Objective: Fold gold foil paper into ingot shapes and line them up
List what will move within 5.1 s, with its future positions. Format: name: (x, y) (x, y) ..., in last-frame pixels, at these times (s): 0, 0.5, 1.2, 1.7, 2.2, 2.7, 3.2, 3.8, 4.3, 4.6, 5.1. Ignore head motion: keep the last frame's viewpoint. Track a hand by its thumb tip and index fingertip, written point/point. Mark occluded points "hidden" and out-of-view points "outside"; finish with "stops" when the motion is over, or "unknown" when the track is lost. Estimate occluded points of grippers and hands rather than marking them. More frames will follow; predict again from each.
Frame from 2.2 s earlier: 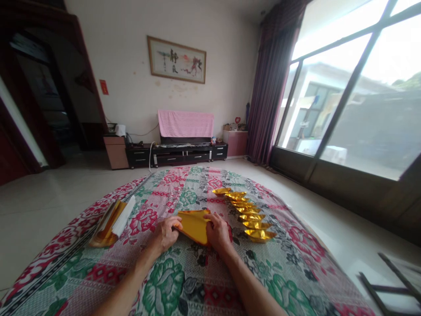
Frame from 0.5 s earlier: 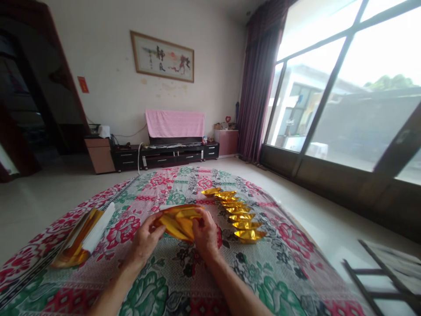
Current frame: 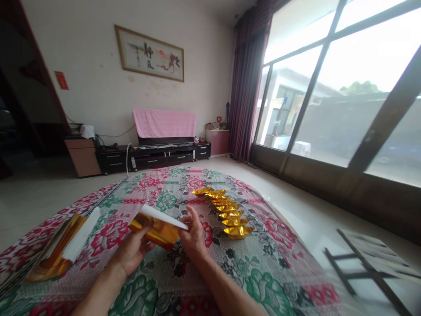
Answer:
gold foil paper sheet: (158, 227) (157, 221) (174, 233) (172, 236) (170, 239) (170, 228) (172, 232) stops
left hand: (153, 226)/(153, 218) (153, 218)/(156, 212) (165, 239)/(174, 225) (166, 245)/(173, 231) (159, 247)/(164, 245) (159, 231)/(161, 222) (160, 233)/(165, 234) stops
right hand: (182, 227)/(186, 208) (184, 224)/(180, 215) (188, 230)/(180, 226) (190, 241)/(179, 236) (188, 245)/(181, 244) (185, 226)/(186, 234) (184, 228)/(185, 217) (183, 227)/(184, 224) (183, 229)/(183, 218) stops

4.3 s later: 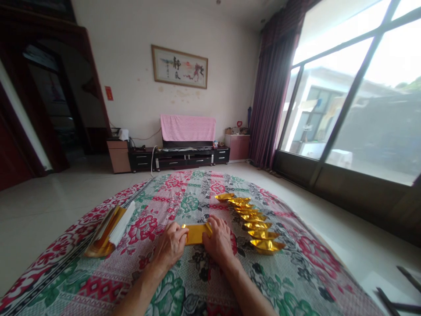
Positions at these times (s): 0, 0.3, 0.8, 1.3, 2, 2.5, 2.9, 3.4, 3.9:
left hand: (185, 233)/(190, 232) (184, 233)/(189, 232) (184, 235)/(191, 233) (182, 235)/(187, 219) (183, 225)/(185, 220) (183, 225)/(185, 222) (180, 224)/(184, 224) stops
right hand: (207, 233)/(207, 222) (205, 233)/(207, 225) (206, 234)/(208, 223) (208, 235)/(209, 229) (201, 228)/(204, 215) (207, 224)/(202, 220) stops

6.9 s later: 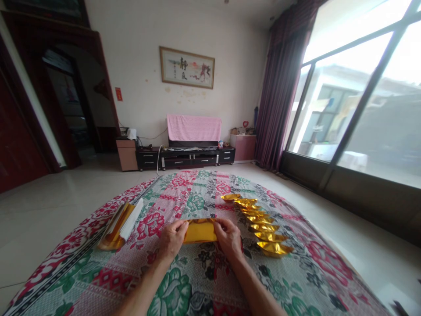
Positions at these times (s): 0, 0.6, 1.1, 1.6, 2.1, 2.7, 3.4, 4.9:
left hand: (187, 223)/(188, 231) (187, 226)/(188, 232) (187, 226)/(187, 233) (187, 227)/(187, 232) (187, 227)/(187, 224) (188, 226)/(188, 226) (191, 227)/(192, 228) (198, 241)/(192, 232)
right hand: (217, 223)/(214, 222) (217, 230)/(214, 231) (217, 229)/(214, 232) (217, 229)/(214, 232) (217, 230)/(215, 232) (218, 230)/(215, 225) (214, 228)/(211, 232) (211, 245)/(212, 234)

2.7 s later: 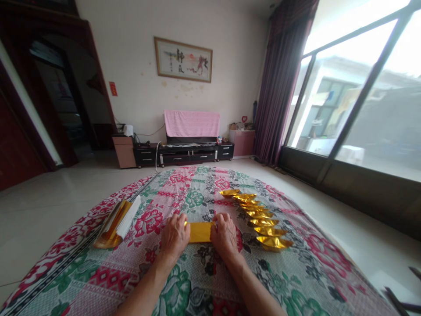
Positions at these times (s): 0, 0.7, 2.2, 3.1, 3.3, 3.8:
left hand: (186, 223)/(187, 222) (190, 223)/(191, 225) (197, 237)/(191, 228) (197, 237)/(191, 229) (199, 237)/(192, 228) (193, 240)/(190, 228)
right hand: (217, 226)/(214, 221) (213, 224)/(210, 228) (211, 241)/(211, 229) (207, 240)/(211, 229) (209, 239)/(211, 228) (209, 242)/(210, 225)

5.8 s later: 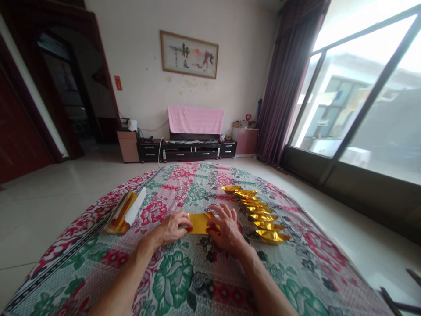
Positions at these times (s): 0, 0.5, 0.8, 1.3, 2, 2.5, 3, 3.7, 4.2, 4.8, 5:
left hand: (184, 230)/(192, 232) (186, 233)/(194, 229) (190, 229)/(194, 228) (191, 230)/(196, 223) (192, 229)/(194, 232) (191, 222)/(195, 218) (193, 221)/(193, 216) (188, 221)/(190, 221) stops
right hand: (212, 231)/(208, 228) (206, 235)/(203, 234) (206, 233)/(201, 233) (206, 230)/(203, 234) (211, 231)/(209, 233) (213, 221)/(211, 225) stops

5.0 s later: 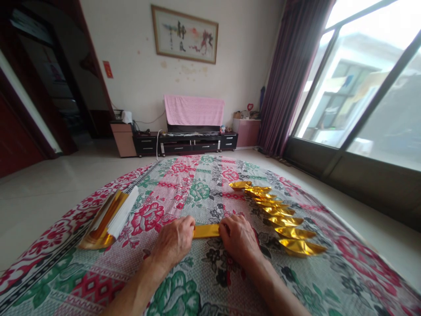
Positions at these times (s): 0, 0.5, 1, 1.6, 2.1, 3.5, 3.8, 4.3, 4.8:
left hand: (192, 226)/(194, 228) (191, 227)/(194, 219) (191, 227)/(194, 222) (193, 227)/(193, 231) (192, 227)/(192, 231) (204, 231)/(194, 229) (209, 233)/(195, 226) (195, 232)/(192, 231) (183, 236)/(189, 232)
right hand: (223, 224)/(223, 230) (223, 224)/(223, 230) (223, 223)/(223, 229) (224, 224)/(224, 221) (222, 224)/(222, 229) (217, 229)/(223, 228) stops

